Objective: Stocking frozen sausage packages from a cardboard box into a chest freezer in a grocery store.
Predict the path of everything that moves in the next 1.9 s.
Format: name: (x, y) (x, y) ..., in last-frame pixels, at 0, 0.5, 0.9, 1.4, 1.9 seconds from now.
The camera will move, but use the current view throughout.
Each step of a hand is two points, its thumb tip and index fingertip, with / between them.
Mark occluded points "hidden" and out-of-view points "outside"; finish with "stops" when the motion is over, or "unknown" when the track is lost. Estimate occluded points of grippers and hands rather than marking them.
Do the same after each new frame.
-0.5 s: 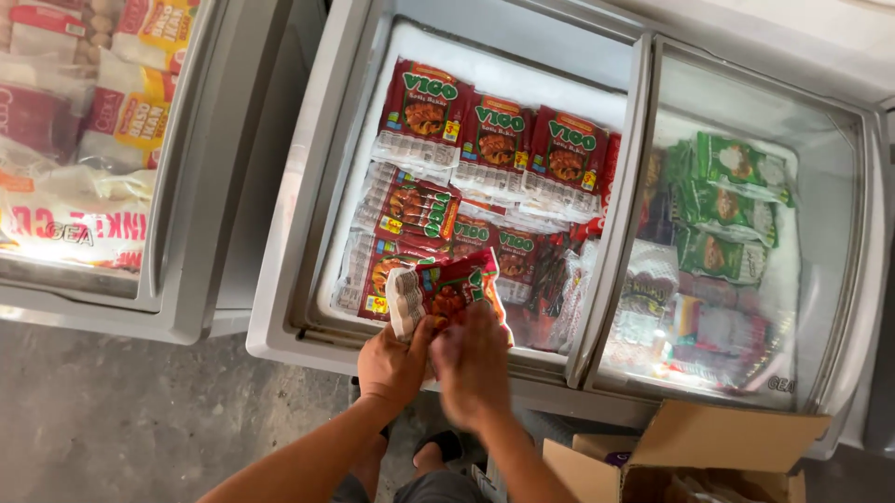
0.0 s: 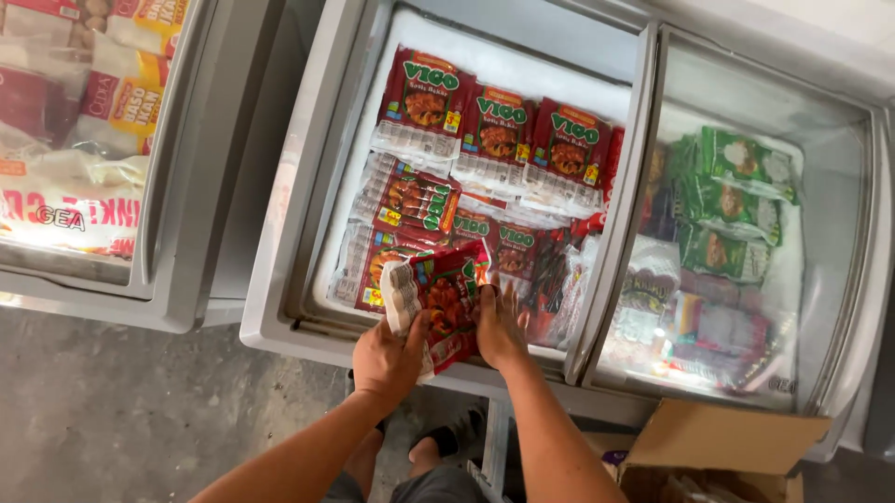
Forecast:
red Vigo sausage package: (439, 306) (439, 306) (452, 296) (447, 302) (446, 335)
left hand: (426, 319)/(412, 327) (430, 320)/(414, 326) (420, 320)/(412, 323) (424, 328)/(415, 327) (427, 349)/(428, 337)
right hand: (485, 294)/(498, 276) (479, 295)/(478, 297) (436, 338)/(441, 297) (443, 291)/(443, 263) (517, 272)/(512, 280)

